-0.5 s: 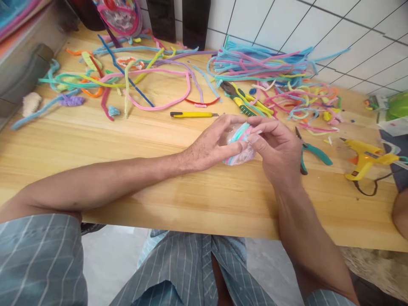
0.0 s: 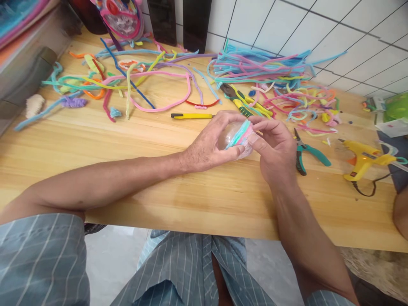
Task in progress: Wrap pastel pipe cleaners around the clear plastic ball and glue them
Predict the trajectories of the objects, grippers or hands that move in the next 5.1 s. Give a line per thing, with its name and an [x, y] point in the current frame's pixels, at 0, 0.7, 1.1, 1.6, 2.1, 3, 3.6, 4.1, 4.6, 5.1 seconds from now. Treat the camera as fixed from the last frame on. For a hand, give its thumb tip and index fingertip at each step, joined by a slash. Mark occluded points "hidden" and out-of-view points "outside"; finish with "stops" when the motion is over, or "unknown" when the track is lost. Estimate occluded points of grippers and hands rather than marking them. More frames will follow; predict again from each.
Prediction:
yellow hot glue gun: [366, 156] [366, 156] [366, 156] [366, 156] [366, 156] [366, 156] [366, 156] [373, 154] [327, 148] [300, 163]
left hand: [244, 153]/[248, 122] [245, 151]/[247, 119] [245, 152]/[249, 119] [244, 152]/[251, 120] [244, 153]/[251, 123] [241, 147]/[248, 120] [238, 147]/[243, 118] [239, 149]/[245, 121] [239, 146]/[242, 114] [240, 149]/[248, 116]
right hand: [246, 137]/[252, 129] [247, 134]/[250, 121] [245, 138]/[252, 120] [249, 135]/[251, 120] [245, 139]/[251, 121] [244, 137]/[248, 119] [346, 165]/[352, 168] [350, 142]/[363, 158] [292, 151]/[300, 143] [280, 159]/[276, 146]

